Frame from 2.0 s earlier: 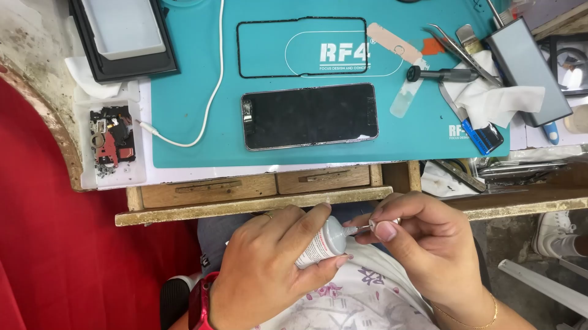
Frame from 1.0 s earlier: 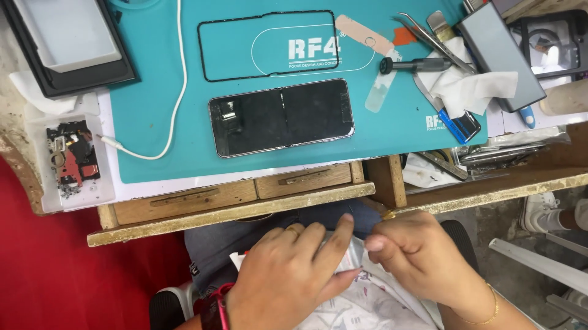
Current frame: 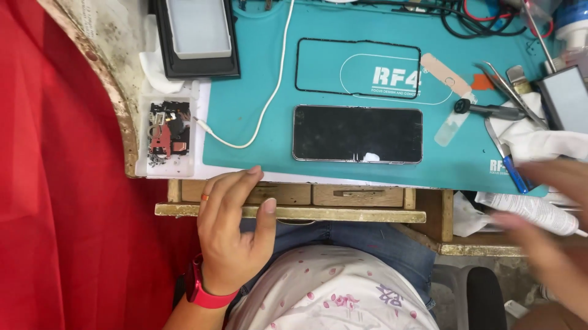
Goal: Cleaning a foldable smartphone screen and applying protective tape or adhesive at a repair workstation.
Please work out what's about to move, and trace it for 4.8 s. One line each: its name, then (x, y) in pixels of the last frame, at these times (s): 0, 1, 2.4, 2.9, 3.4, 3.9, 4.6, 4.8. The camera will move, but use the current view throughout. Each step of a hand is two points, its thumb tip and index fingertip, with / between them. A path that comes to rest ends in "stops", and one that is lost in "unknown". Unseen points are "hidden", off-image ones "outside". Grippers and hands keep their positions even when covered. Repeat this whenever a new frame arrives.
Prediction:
pink foldable smartphone: (357, 134) (357, 133) (343, 177) (345, 180) (358, 196) (365, 211) (373, 220) (369, 232)
left hand: (268, 201)/(260, 175) (255, 205)/(249, 177) (363, 180)/(397, 164) (364, 185)/(400, 163) (348, 195)/(405, 173) (359, 215)/(403, 192) (378, 233)/(382, 213) (379, 231)/(370, 226)

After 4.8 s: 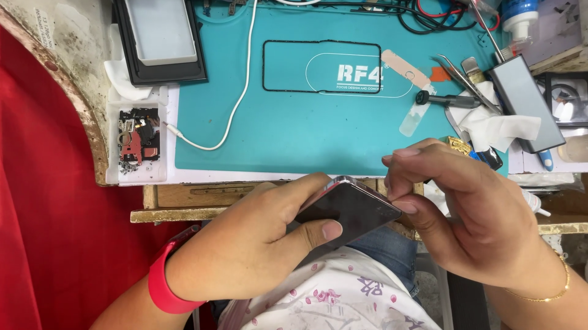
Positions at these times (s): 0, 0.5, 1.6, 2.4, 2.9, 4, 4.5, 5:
pink foldable smartphone: (333, 225) (330, 246) (294, 232) (316, 150) (362, 199) (316, 186) (332, 215) (341, 230)
clear tape strip: hidden (387, 220) outside hidden hidden hidden hidden hidden
left hand: (339, 223)/(332, 219) (339, 234)/(353, 232) (292, 218)/(313, 202) (284, 152)/(277, 105) (367, 246)/(382, 171) (330, 176)/(351, 144) (323, 225)/(350, 184) (347, 248)/(345, 223)
right hand: (407, 195)/(401, 160) (419, 222)/(414, 190) outside (370, 191)/(364, 161) (389, 213)/(392, 193) (395, 224)/(411, 166) (449, 243)/(400, 227) (396, 231)/(397, 217)

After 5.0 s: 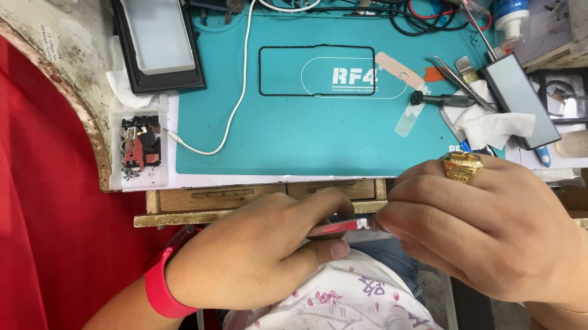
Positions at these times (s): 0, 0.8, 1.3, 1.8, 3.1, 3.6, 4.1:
pink foldable smartphone: (340, 229) (322, 265) (320, 267) (311, 252) (310, 133) (341, 130) (324, 131)
clear tape strip: hidden (372, 233) (377, 241) (393, 243) hidden hidden hidden
left hand: (346, 247)/(343, 223) (346, 253)/(343, 268) (343, 253)/(340, 274) (329, 232)/(335, 250) (334, 128)/(331, 135) (364, 133)/(350, 113) (358, 131)/(355, 104)
right hand: (392, 229)/(393, 215) (400, 248)/(393, 228) (404, 253)/(399, 230) (429, 262)/(418, 235) outside (559, 122)/(572, 116) (392, 73)/(398, 70)

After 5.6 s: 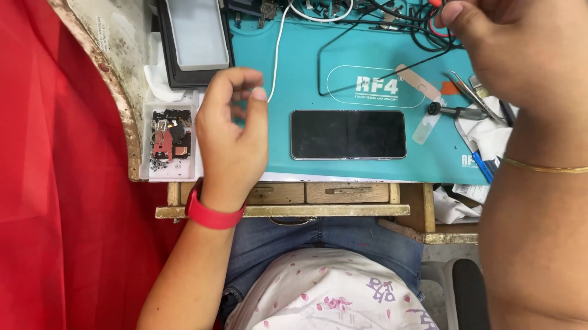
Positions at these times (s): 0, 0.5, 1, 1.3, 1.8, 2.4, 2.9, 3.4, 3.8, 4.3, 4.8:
thin black screen bezel: (390, 48) (392, 54) (393, 61) (367, 101) (351, 129) stops
left hand: (256, 91)/(260, 79) (309, 59)/(315, 44) (263, 70)/(295, 72) (276, 107)/(302, 128) (281, 134)/(305, 127) (287, 137)/(309, 136) (292, 137)/(309, 138) (292, 136)/(309, 136) (292, 138)/(309, 136) (296, 136)/(309, 137) (270, 135)/(294, 126)

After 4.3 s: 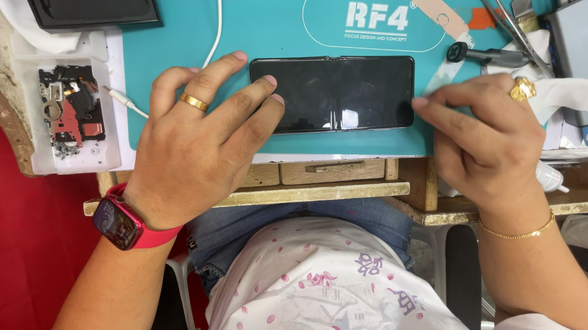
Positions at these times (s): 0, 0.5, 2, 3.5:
thin black screen bezel: (333, 93) (335, 94) (315, 99) (326, 95)
left hand: (255, 103)/(275, 104) (216, 104)/(251, 89) (246, 142)/(249, 95) (196, 122)/(217, 105)
right hand: (455, 104)/(416, 105) (456, 119)/(421, 121) (304, 59)/(265, 59) (305, 141)/(276, 129)

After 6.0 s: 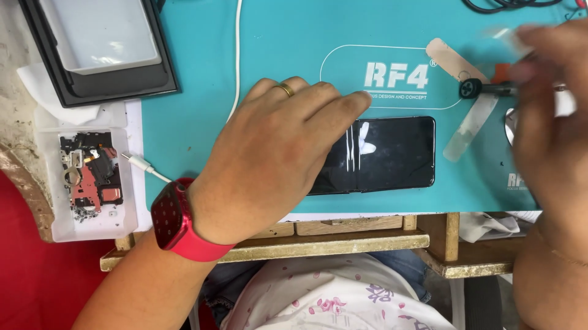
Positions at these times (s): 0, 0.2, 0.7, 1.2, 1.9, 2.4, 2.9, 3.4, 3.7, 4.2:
curved metal tweezers: (510, 39) (401, 113) (392, 120) (390, 121) (424, 96) (464, 105) (472, 138) (468, 132) (429, 136) (476, 123)
left hand: (323, 122)/(360, 100) (332, 120)/(361, 99) (335, 113)/(366, 91) (335, 112)/(365, 82) (328, 117)/(353, 66) (349, 112)/(353, 69) (357, 112)/(360, 76) (358, 112)/(362, 76) (355, 111)/(361, 74) (363, 112)/(360, 79)
right hand: (524, 72)/(493, 52) (448, 111)/(409, 104) (438, 117)/(395, 115) (431, 116)/(392, 117) (451, 90)/(428, 89) (455, 108)/(463, 90) (458, 136)/(473, 124) (457, 127)/(469, 120) (437, 128)/(418, 124) (466, 121)/(475, 116)

